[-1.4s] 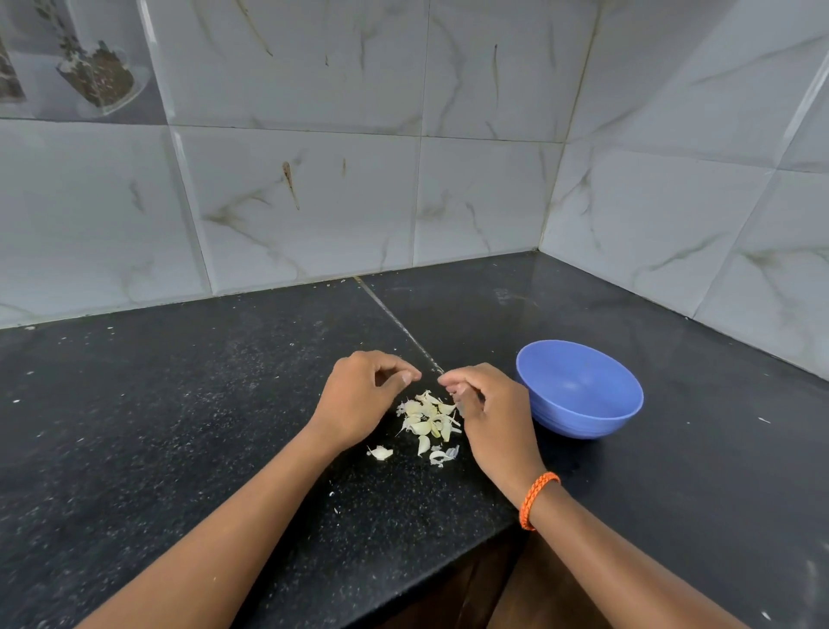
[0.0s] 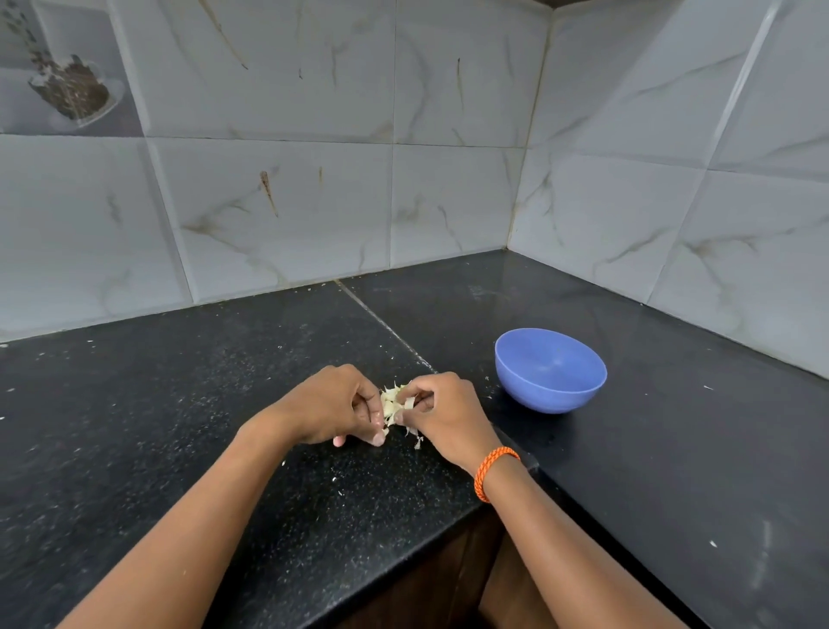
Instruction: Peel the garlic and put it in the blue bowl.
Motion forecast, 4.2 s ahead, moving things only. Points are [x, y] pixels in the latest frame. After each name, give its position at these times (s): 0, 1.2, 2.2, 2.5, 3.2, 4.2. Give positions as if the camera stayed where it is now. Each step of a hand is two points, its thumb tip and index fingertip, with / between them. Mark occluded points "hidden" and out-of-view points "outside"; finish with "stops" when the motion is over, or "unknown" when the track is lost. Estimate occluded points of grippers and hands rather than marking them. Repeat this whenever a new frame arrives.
garlic clove: [408, 403] [431, 394] [429, 371] [407, 357] [421, 376] [423, 376]
left hand: [378, 440]/[373, 429] [424, 390]/[432, 390] [421, 368]/[426, 365] [399, 354]/[401, 351] [412, 378]/[418, 369] [420, 378]/[413, 375]
right hand: [398, 418]/[398, 400] [437, 392]/[437, 393] [436, 365]/[422, 376] [438, 371]/[422, 374] [437, 373]/[424, 376] [430, 374]/[425, 368]

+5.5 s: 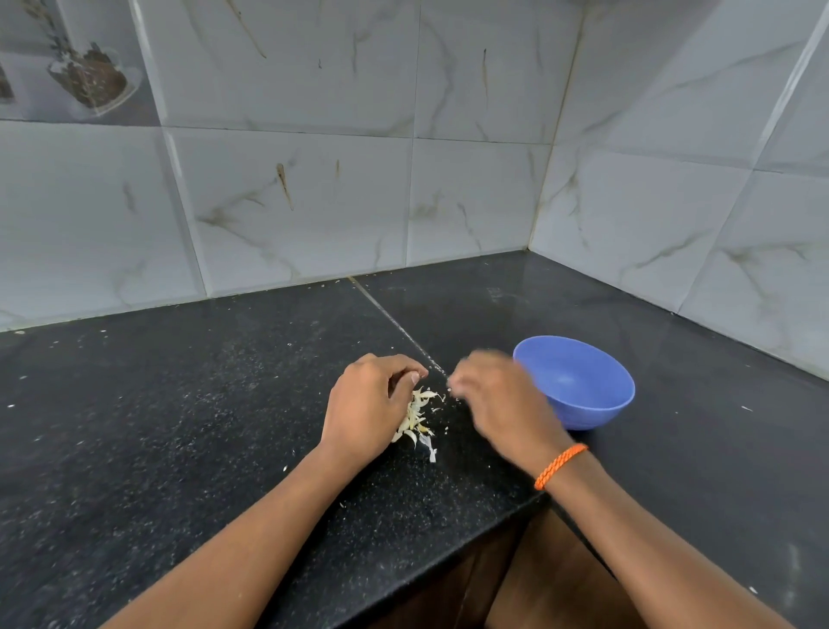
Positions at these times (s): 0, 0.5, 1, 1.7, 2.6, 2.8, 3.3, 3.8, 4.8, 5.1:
garlic clove: hidden [443, 384] [432, 376] [425, 374] [436, 380] [439, 378] [441, 376] [446, 378] [445, 387] [443, 378]
left hand: [414, 370]/[428, 372] [446, 388]/[447, 380] [425, 376]/[431, 373] [419, 374]/[423, 369] [435, 379]/[426, 364] [436, 383]/[433, 362] [435, 381]/[442, 366] [442, 379]/[447, 381] [439, 390]/[446, 380] [432, 379]/[442, 367]
right hand: [463, 384]/[452, 394] [457, 383]/[451, 374] [462, 373]/[448, 374] [462, 383]/[446, 383] [444, 388]/[437, 371] [443, 387]/[439, 366] [451, 379]/[446, 369] [455, 379]/[456, 384] [450, 386]/[455, 391] [464, 367]/[444, 372]

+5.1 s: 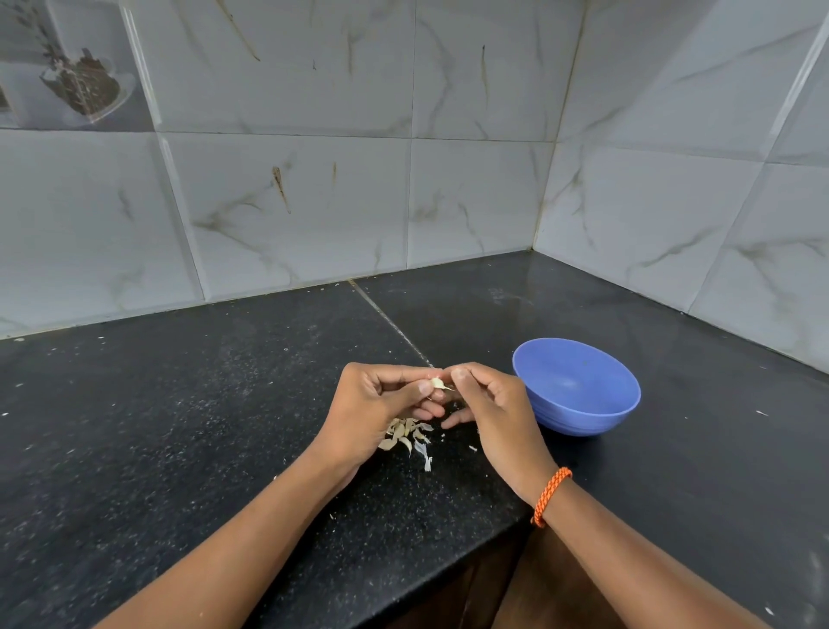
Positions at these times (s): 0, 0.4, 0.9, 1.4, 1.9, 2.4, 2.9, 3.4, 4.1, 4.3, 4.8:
garlic clove: [438, 384] [432, 387] [431, 387] [430, 389] [434, 390] [439, 395] hidden hidden [434, 389] [429, 394] [437, 405]
left hand: [426, 385]/[437, 372] [425, 386]/[424, 377] [431, 391]/[423, 373] [429, 392]/[416, 374] [423, 397]/[416, 379] [416, 378]/[434, 374] [397, 391]/[413, 386] [400, 395]/[410, 395] [418, 388]/[423, 386] [422, 388]/[425, 392] [419, 387]/[427, 392]
right hand: [459, 372]/[439, 378] [446, 391]/[437, 374] [438, 391]/[435, 382] [435, 396]/[427, 373] [438, 393]/[436, 378] [449, 390]/[437, 380] [423, 398]/[415, 404] [414, 400]/[418, 405] [442, 393]/[428, 383] [429, 400]/[425, 377] [438, 400]/[431, 402]

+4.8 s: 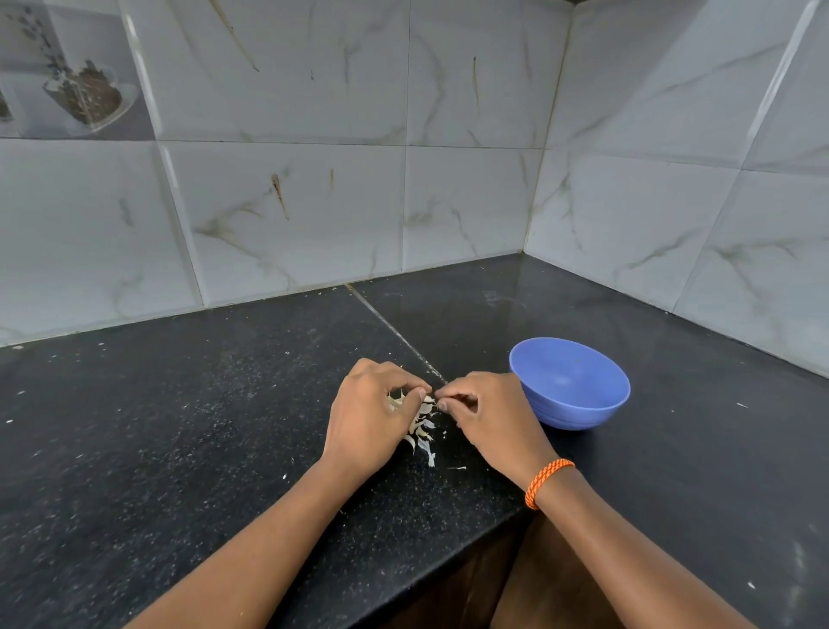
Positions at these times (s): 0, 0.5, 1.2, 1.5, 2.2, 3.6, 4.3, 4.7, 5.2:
garlic clove: [439, 403] [447, 401] [447, 394] [439, 393] [442, 389] [440, 386] [451, 380] [445, 380] [434, 440]
left hand: [421, 386]/[429, 391] [419, 384]/[427, 386] [438, 402]/[440, 388] [441, 396]/[440, 392] [434, 390]/[438, 389] [438, 389]/[435, 389] [429, 384]/[435, 394] [434, 391]/[438, 376] [433, 393]/[440, 391]
right hand: [440, 399]/[433, 401] [448, 394]/[447, 403] [454, 390]/[443, 388] [454, 394]/[446, 383] [451, 392]/[445, 380] [444, 395]/[439, 377] [457, 384]/[451, 365] [460, 384]/[454, 371] [454, 392]/[443, 388]

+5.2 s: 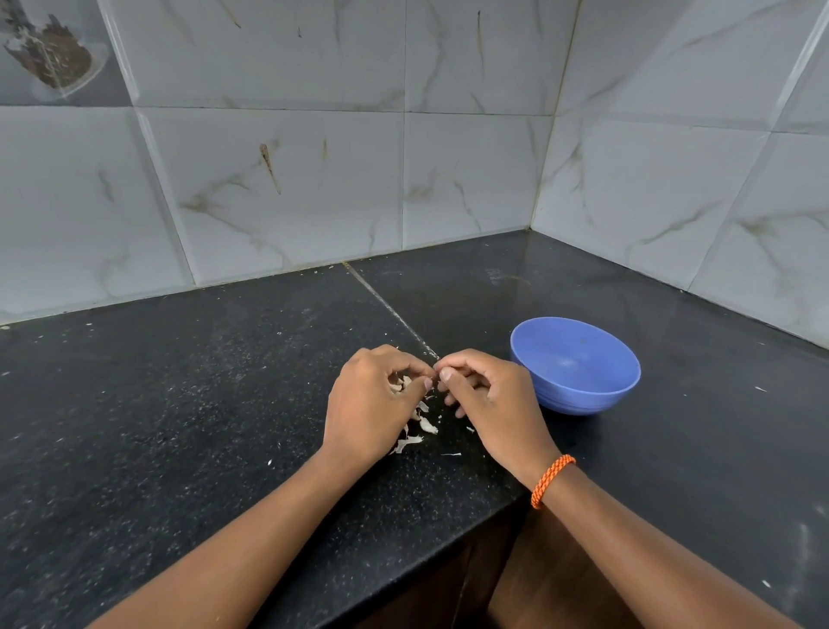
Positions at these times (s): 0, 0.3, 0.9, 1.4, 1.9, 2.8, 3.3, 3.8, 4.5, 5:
garlic clove: [427, 425] [422, 428] [435, 376] [440, 371] [446, 370] [445, 371] [443, 362] [433, 358] [438, 369] [435, 364]
left hand: [427, 376]/[435, 373] [406, 371]/[423, 370] [427, 370]/[440, 366] [433, 377]/[434, 371] [443, 375]/[445, 374] [440, 376]/[442, 370] [432, 369]/[436, 356] [426, 367]/[426, 349] [432, 371]/[436, 364] [435, 373]/[432, 362]
right hand: [449, 375]/[437, 370] [420, 424]/[430, 426] [443, 380]/[442, 378] [448, 374]/[446, 363] [451, 373]/[447, 362] [451, 369]/[446, 363] [449, 366]/[454, 329] [471, 361]/[449, 351] [441, 368]/[438, 358] [443, 369]/[442, 359]

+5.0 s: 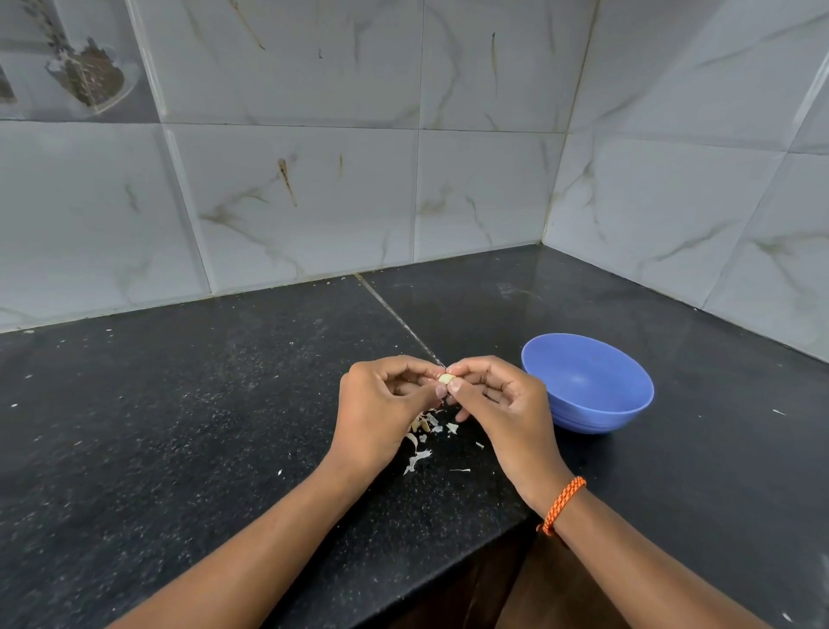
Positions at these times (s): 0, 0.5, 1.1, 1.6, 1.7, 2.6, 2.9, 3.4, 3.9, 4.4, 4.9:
garlic clove: [446, 379] [451, 381] [450, 379] [446, 376] [447, 377] [464, 395] [462, 401] [450, 398] [444, 392] stops
left hand: [445, 387]/[442, 376] [443, 382]/[445, 374] [446, 386]/[445, 380] [440, 380]/[439, 378] [437, 378]/[436, 377] [415, 376]/[431, 361] [422, 381]/[437, 360] [446, 410]/[453, 351] [448, 398]/[447, 347] [447, 388]/[438, 347] [439, 386]/[435, 354]
right hand: [454, 384]/[453, 374] [461, 381]/[451, 367] [456, 387]/[456, 362] [446, 388]/[452, 362] [447, 387]/[453, 360] [466, 390]/[461, 393] [473, 390]/[467, 401] [463, 396]/[444, 389] [457, 395]/[450, 386] [457, 393]/[451, 381] [459, 386]/[450, 381]

